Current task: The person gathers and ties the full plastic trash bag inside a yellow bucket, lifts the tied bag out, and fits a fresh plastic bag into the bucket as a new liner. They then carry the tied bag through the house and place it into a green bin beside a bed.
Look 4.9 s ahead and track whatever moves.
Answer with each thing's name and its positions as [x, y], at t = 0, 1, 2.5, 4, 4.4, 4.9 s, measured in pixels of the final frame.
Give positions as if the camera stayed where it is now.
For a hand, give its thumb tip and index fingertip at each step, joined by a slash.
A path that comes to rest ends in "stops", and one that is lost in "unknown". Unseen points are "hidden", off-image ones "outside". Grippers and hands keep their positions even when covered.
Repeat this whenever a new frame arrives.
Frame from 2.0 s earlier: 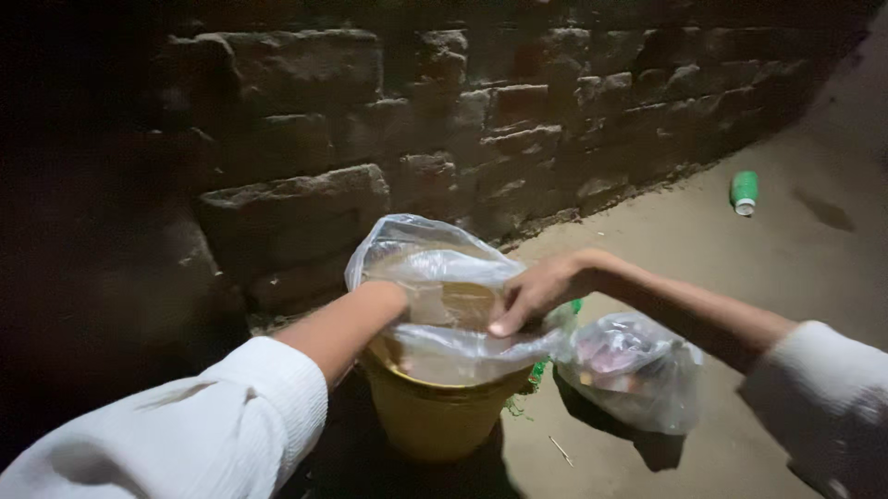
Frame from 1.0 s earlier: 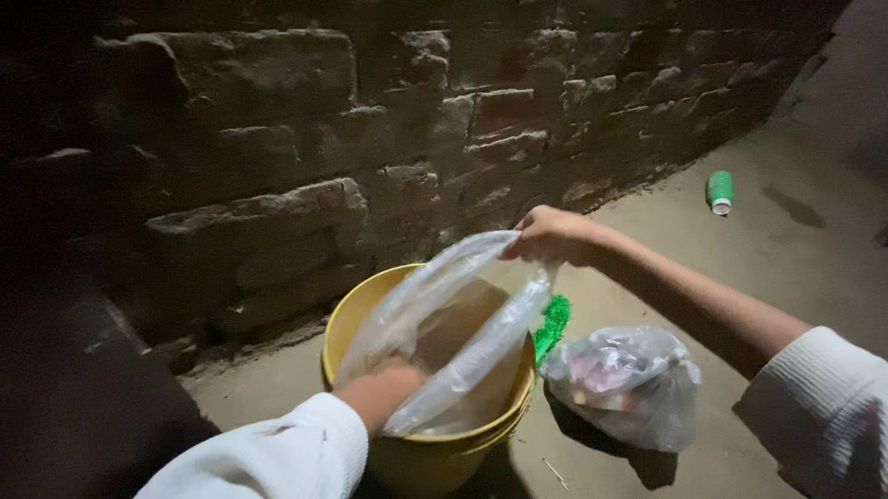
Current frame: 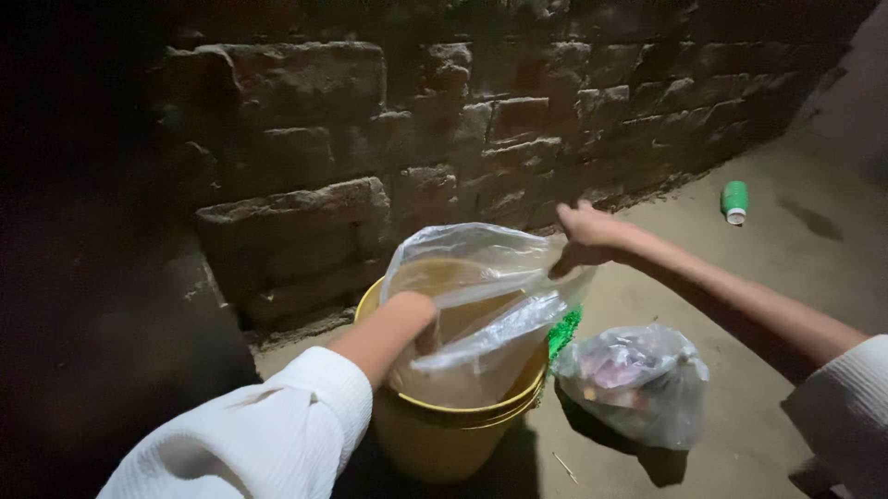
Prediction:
empty clear plastic liner bag: [475, 308] [473, 303] [460, 320] [464, 305] [464, 306] [457, 306]
left hand: [436, 348]/[428, 343] [451, 317]/[429, 313] [466, 246]/[468, 246] [421, 237]/[422, 232] [396, 221]/[395, 215] [384, 215]/[387, 210]
right hand: [551, 273]/[560, 224] [509, 234]/[541, 188] [540, 289]/[550, 289] [485, 261]/[475, 228] [442, 313]/[438, 273] [430, 374]/[422, 380]

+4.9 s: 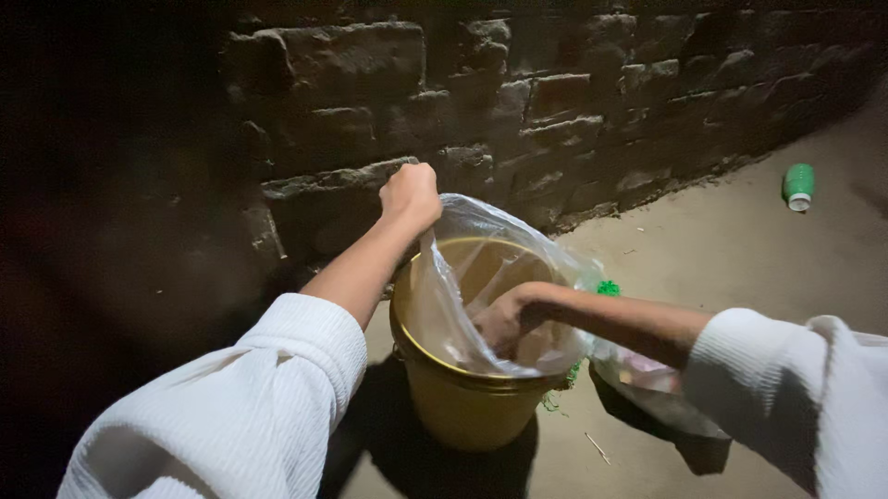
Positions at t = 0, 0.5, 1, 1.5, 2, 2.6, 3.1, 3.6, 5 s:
left hand: [423, 198]/[426, 193] [426, 197]/[427, 189] [431, 211]/[431, 196] [423, 202]/[425, 189] [488, 212]/[486, 208] [460, 196]/[465, 196] [455, 206]/[460, 204] [446, 209]/[432, 189] [462, 329]/[468, 321]
right hand: [467, 354]/[458, 360] [538, 287]/[512, 283] [455, 300]/[453, 297] [477, 316]/[474, 315] [594, 368]/[571, 341] [573, 315]/[568, 260] [583, 255]/[594, 254] [585, 247]/[612, 254] [595, 310]/[586, 295]

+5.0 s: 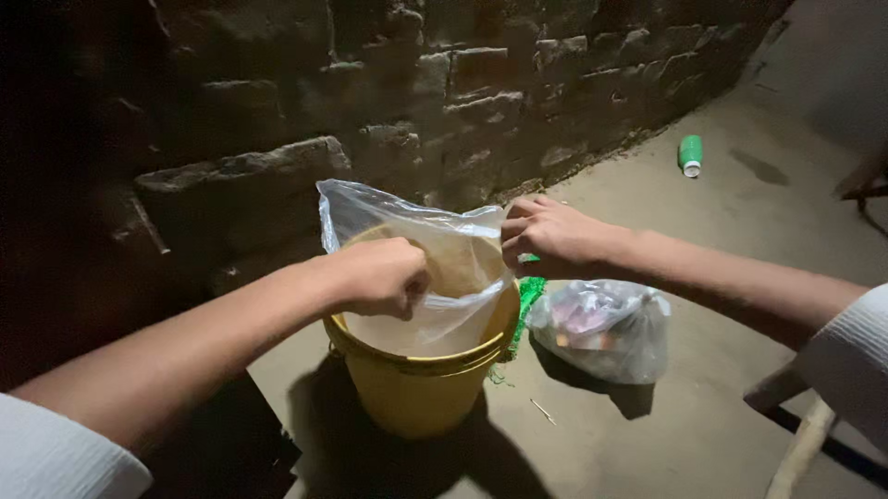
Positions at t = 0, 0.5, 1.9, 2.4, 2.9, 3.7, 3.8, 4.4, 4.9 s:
left hand: [396, 312]/[401, 303] [434, 299]/[428, 289] [376, 294]/[386, 290] [386, 361]/[413, 339] [394, 254]/[341, 242] [313, 255]/[312, 255] [352, 253]/[329, 242] [336, 238]/[340, 241] [348, 206]/[336, 205]
right hand: [522, 279]/[513, 265] [507, 305]/[485, 280] [426, 273]/[422, 268] [432, 240]/[414, 201] [441, 301]/[445, 297] [481, 293]/[474, 290] [466, 252]/[466, 222] [489, 257]/[509, 262] [490, 251]/[518, 246]

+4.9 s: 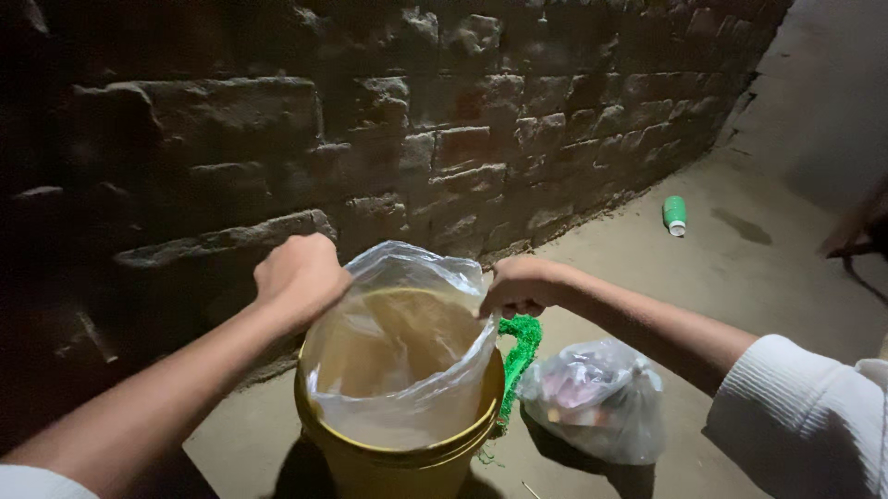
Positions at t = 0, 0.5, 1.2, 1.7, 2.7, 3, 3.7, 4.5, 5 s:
tied full plastic trash bag: [592, 401] [592, 401] [592, 401] [592, 401] [592, 401] [592, 401] [592, 401] [592, 401] [593, 265]
left hand: [335, 275]/[324, 273] [328, 283]/[320, 281] [328, 284]/[323, 281] [319, 281]/[313, 280] [317, 283]/[297, 285] [324, 268]/[297, 277] [361, 239]/[321, 233] [407, 303]/[381, 290] [507, 289]/[472, 250]
right hand: [477, 317]/[505, 313] [468, 281]/[497, 301] [488, 305]/[507, 305] [472, 294]/[490, 295] [460, 279]/[498, 291] [484, 253]/[526, 274] [590, 353]/[612, 336] [607, 360]/[601, 349] [642, 236]/[624, 219]

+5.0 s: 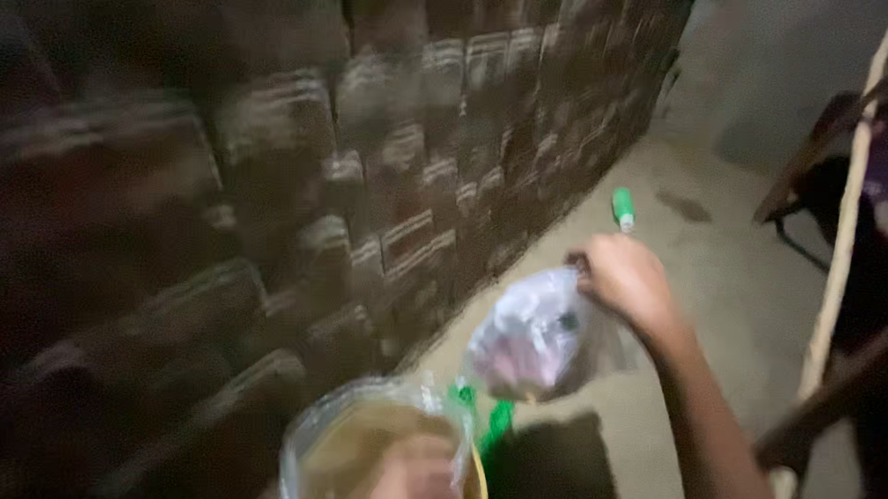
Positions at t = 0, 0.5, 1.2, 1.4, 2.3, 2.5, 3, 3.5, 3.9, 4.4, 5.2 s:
tied full plastic trash bag: [544, 335] [557, 353] hidden hidden hidden hidden hidden hidden hidden hidden hidden
left hand: [463, 414]/[427, 371] [339, 491]/[289, 463] unknown
right hand: [587, 279]/[569, 263] [638, 310]/[604, 282] unknown

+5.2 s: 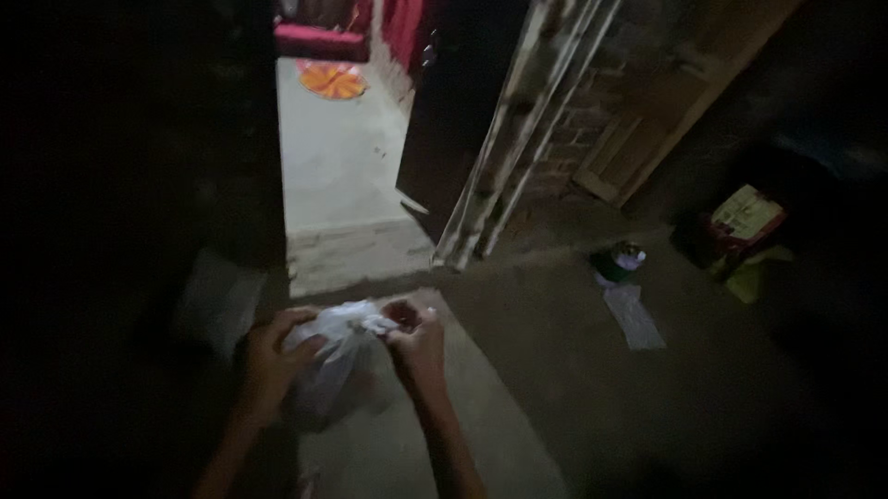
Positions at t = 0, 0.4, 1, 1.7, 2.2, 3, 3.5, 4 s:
tied full plastic trash bag: [337, 366] [360, 222] [369, 137] [327, 67] [287, 46] [207, 16] outside outside
left hand: [321, 341]/[315, 317] [344, 184]/[342, 181] [347, 104]/[343, 102] [307, 35]/[303, 35] [261, 16]/[257, 15] outside outside outside
right hand: [382, 325]/[381, 317] [393, 193]/[392, 189] [384, 120]/[381, 118] [337, 55]/[333, 52] [292, 37]/[286, 29] [189, 1]/outside outside outside

